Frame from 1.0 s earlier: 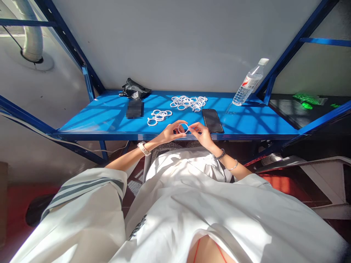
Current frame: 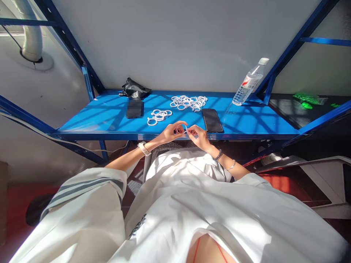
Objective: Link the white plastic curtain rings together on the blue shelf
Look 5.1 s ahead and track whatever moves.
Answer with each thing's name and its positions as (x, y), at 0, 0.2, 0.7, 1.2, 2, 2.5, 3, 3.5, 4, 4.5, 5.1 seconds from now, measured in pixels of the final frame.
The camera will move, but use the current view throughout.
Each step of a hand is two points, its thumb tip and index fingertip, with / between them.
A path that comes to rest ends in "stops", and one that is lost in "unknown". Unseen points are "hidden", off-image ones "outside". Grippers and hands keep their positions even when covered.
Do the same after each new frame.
left hand: (187, 135)/(188, 127) (187, 135)/(188, 127) (187, 135)/(188, 127) (187, 134)/(189, 125) (185, 133)/(187, 124) (181, 122)/(179, 126) (179, 122)/(174, 134) (178, 125)/(170, 132) (178, 124)/(168, 130) unknown
right hand: (187, 132)/(186, 132) (187, 132)/(186, 132) (187, 133)/(185, 133) (186, 134)/(185, 133) (187, 132)/(186, 133) (184, 123)/(187, 131) (181, 120)/(187, 127) (182, 123)/(185, 130) stops

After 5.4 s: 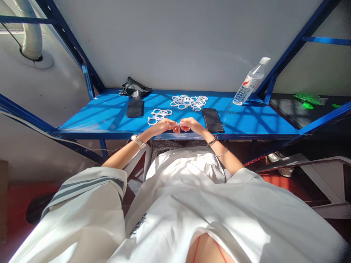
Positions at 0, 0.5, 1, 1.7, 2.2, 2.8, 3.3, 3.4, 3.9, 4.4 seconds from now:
right hand: (179, 123)/(183, 130) (181, 121)/(184, 129) (180, 123)/(184, 130) (180, 122)/(185, 129) (181, 120)/(186, 128) (181, 121)/(186, 129) (182, 120)/(183, 122) (182, 121)/(181, 122) (182, 122)/(181, 125) (183, 122)/(182, 125)

